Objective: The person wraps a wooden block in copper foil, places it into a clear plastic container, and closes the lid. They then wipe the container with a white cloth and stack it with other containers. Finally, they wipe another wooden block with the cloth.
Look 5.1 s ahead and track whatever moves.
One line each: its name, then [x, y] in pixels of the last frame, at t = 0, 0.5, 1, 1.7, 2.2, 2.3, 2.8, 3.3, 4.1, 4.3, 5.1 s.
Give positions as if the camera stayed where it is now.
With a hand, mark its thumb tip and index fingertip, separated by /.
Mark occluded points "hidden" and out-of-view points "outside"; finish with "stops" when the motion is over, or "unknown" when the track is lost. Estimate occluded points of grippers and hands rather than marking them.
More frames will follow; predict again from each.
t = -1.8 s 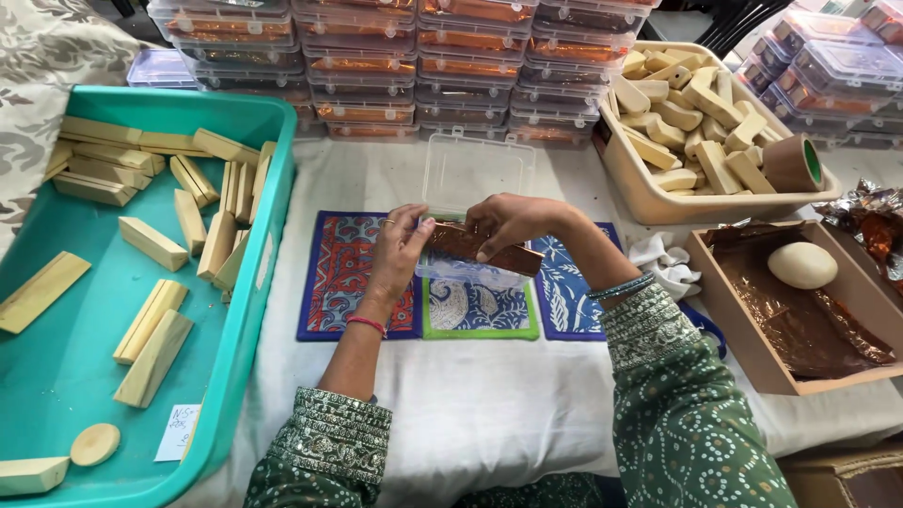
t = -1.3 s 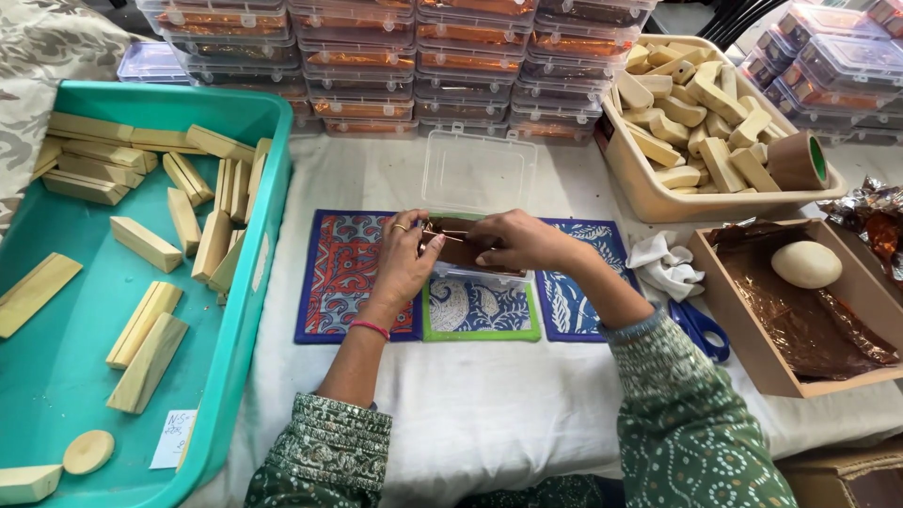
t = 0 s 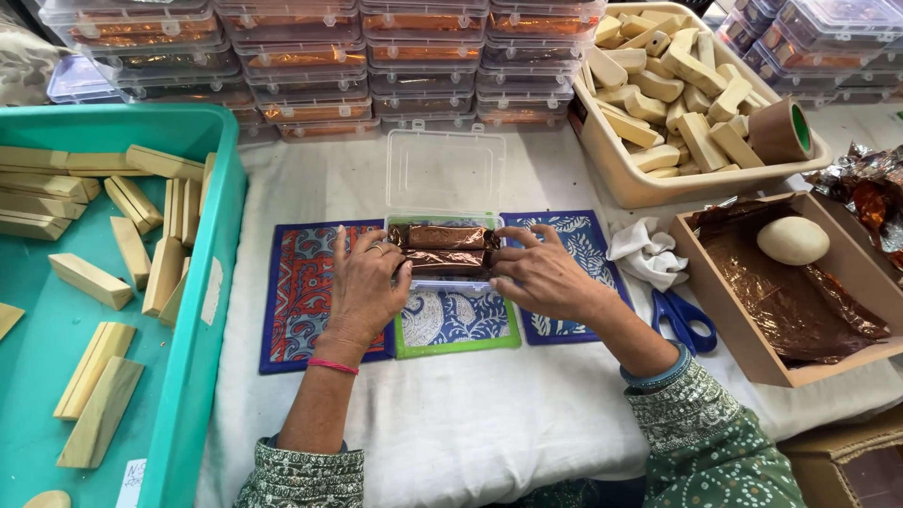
left hand: [408, 264]/[402, 261] [402, 263]/[399, 262] [405, 266]/[400, 271] [401, 266]/[397, 273] [399, 247]/[395, 235] [403, 245]/[399, 229] [399, 244]/[397, 232] [390, 264]/[390, 264] [395, 261]/[375, 222] [368, 240]/[372, 219] [403, 261]/[391, 229]
right hand: [494, 280]/[495, 275] [487, 273]/[488, 266] [487, 273]/[490, 269] [480, 283]/[481, 271] [492, 259]/[494, 241] [487, 264]/[487, 241] [487, 256]/[484, 241] [489, 272]/[495, 265] [516, 184]/[512, 162] [497, 243]/[490, 222] [488, 294]/[479, 243]

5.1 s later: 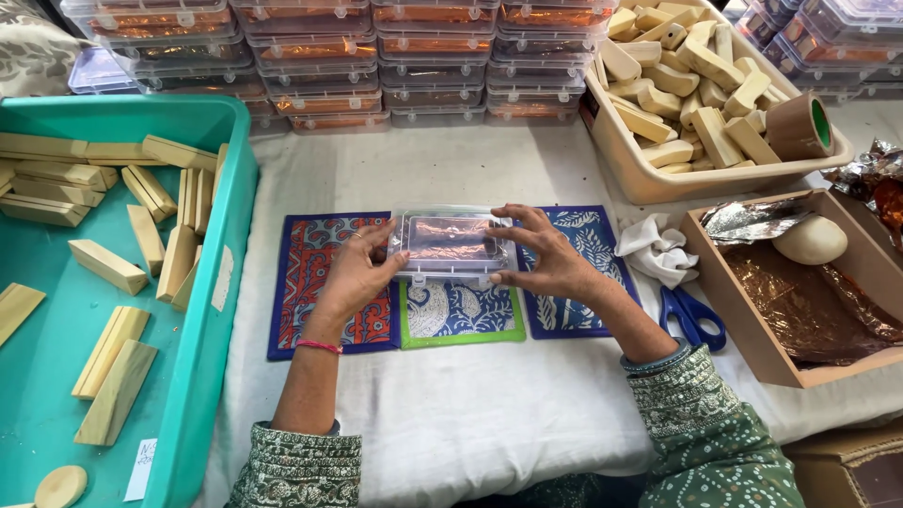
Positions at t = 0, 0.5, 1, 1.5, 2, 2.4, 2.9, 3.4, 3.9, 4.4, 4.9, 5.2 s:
left hand: [406, 251]/[396, 219] [424, 292]/[394, 220] [419, 294]/[394, 222] [425, 299]/[401, 223] [429, 290]/[413, 237] [429, 291]/[413, 238] [430, 292]/[413, 236] [431, 288]/[415, 242] [428, 295]/[410, 235] [433, 290]/[413, 236] [437, 299]/[415, 233] [435, 287]/[414, 235]
right hand: [491, 286]/[483, 235] [490, 292]/[477, 249] [492, 291]/[483, 268] [494, 289]/[484, 269] [500, 275]/[491, 261] [499, 275]/[491, 261] [499, 261]/[498, 227] [495, 275]/[493, 224] [494, 290]/[483, 235] [500, 255]/[502, 207] [498, 249]/[509, 202] [499, 252]/[504, 212]

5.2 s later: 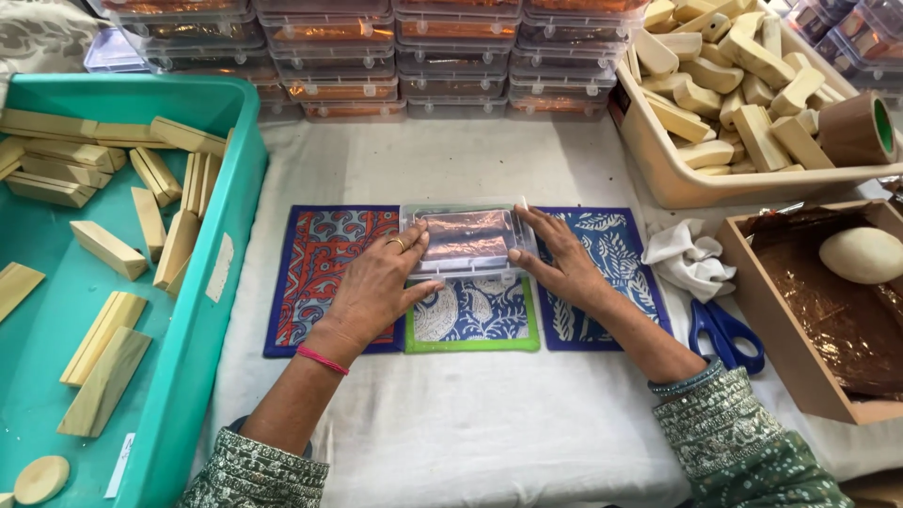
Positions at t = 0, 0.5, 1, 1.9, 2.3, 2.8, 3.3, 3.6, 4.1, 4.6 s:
copper foil-wrapped block: [466, 248] [466, 248] [465, 244] [451, 222] [446, 224] hidden hidden hidden hidden hidden
clear plastic container with hinged lid: [464, 241] [467, 236] [468, 239] [451, 215] [446, 220] outside outside outside outside outside
left hand: [442, 289]/[423, 233] [438, 288]/[420, 233] [419, 256]/[397, 224] [392, 241]/[386, 211] [394, 237]/[386, 208] [400, 249]/[404, 231] [443, 301]/[450, 292] [436, 301]/[443, 296] [436, 309]/[443, 303] [435, 295]/[439, 283]
right hand: [512, 255]/[520, 212] [513, 255]/[516, 214] [529, 241]/[529, 231] [545, 231]/[532, 213] [485, 268]/[475, 229] [506, 6]/outside outside outside outside [449, 231]/[443, 210]

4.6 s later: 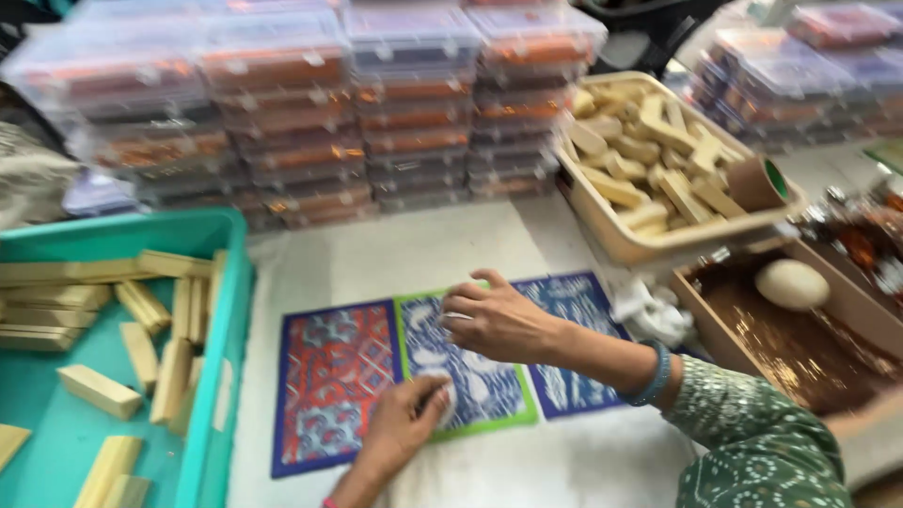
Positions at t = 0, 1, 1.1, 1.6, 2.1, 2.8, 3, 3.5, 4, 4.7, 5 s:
white cloth: [652, 312] [618, 294] [582, 307] [513, 342] [522, 331] [528, 336] [555, 306] [462, 345] [465, 342] [457, 357] [483, 352]
long grooved wooden block: [10, 443] [10, 443] [10, 443] outside outside [57, 329] [394, 305] [450, 307] [460, 314] [436, 318] [470, 313]
left hand: [444, 398]/[445, 384] [445, 406]/[444, 389] [442, 404]/[440, 387] [87, 406]/[79, 373] outside [52, 355]/[38, 319] [380, 318]/[381, 286] [416, 305]/[455, 290] [430, 310]/[468, 300] [419, 316]/[438, 306] [441, 314]/[475, 313]
right hand: [451, 336]/[442, 317] [636, 297]/[622, 289] [603, 300]/[586, 294] [532, 362]/[521, 337] [533, 350]/[524, 315] [539, 344]/[523, 324] [561, 320]/[543, 293] [475, 367]/[457, 348] [480, 363]/[460, 343] [477, 372]/[449, 354] [491, 353]/[467, 334]

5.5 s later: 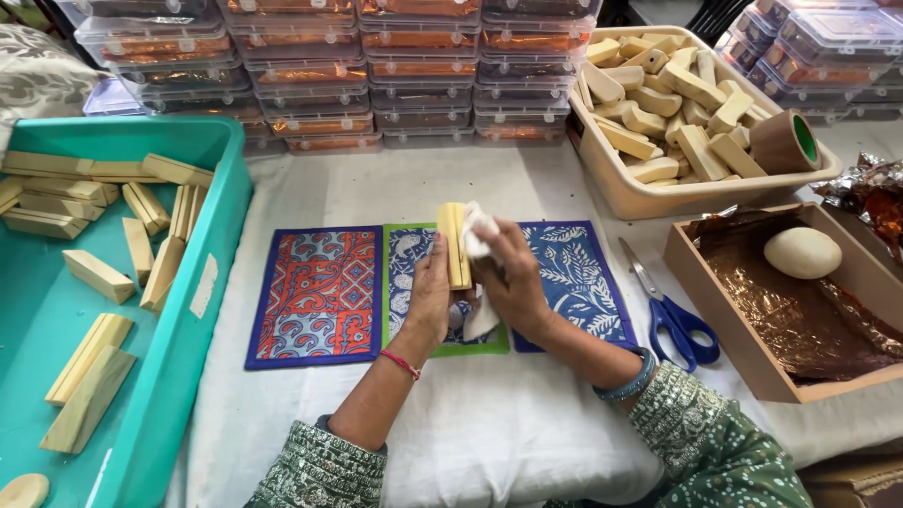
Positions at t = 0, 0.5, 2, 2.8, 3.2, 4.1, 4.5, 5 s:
white cloth: [478, 247] [486, 240] [439, 262] [479, 270] [481, 242] [465, 279] [453, 285] [472, 231]
long grooved wooden block: [454, 246] [464, 257] [426, 282] [454, 265] [460, 279] [441, 253] [418, 257] [464, 284]
left hand: [441, 235]/[473, 256] [445, 236]/[473, 260] [377, 229]/[398, 221] [440, 239]/[454, 231] [447, 237]/[468, 237] [414, 232]/[426, 218] [393, 219]/[423, 224] [453, 241]/[478, 277]
right hand: [479, 255]/[473, 229] [501, 240]/[480, 220] [427, 316]/[432, 265] [465, 278]/[474, 269] [476, 268]/[465, 242] [450, 295]/[464, 272] [448, 324]/[439, 295] [472, 248]/[473, 231]

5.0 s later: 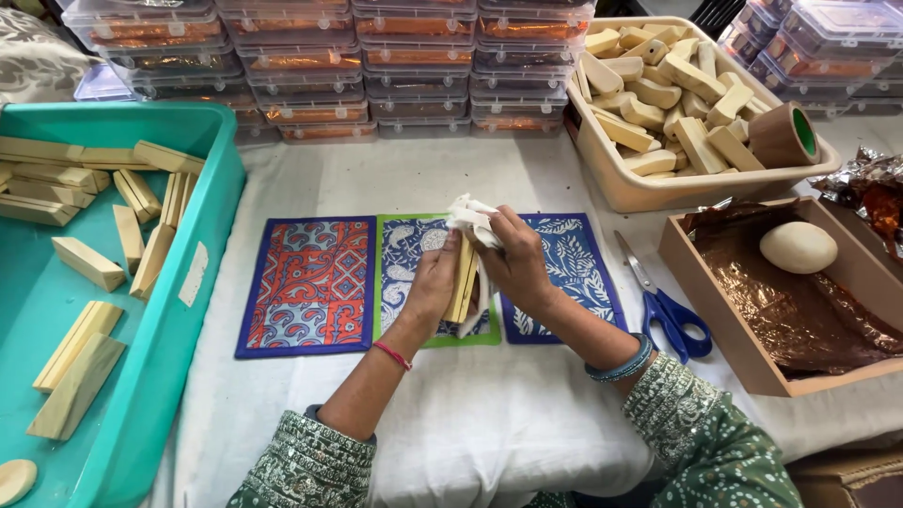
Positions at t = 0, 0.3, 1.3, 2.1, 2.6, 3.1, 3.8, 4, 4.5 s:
white cloth: [473, 223] [422, 278] [445, 253] [459, 248] [462, 222] [437, 279] [419, 300] [440, 272] [481, 271]
long grooved wooden block: [463, 277] [417, 244] [420, 252] [437, 257] [449, 271] [411, 241] [422, 246] [431, 245] [463, 277]
left hand: [453, 233]/[477, 270] [394, 218]/[434, 225] [385, 220]/[430, 221] [417, 220]/[446, 219] [422, 219]/[465, 220] [382, 212]/[421, 217] [401, 216]/[429, 223] [405, 214]/[437, 221] [480, 239]/[495, 249]
right hand: [472, 240]/[473, 223] [450, 297]/[427, 270] [435, 296]/[436, 255] [450, 270]/[450, 239] [460, 261]/[451, 231] [442, 314]/[429, 289] [448, 318]/[421, 298] [446, 310]/[434, 289] [487, 230]/[481, 239]

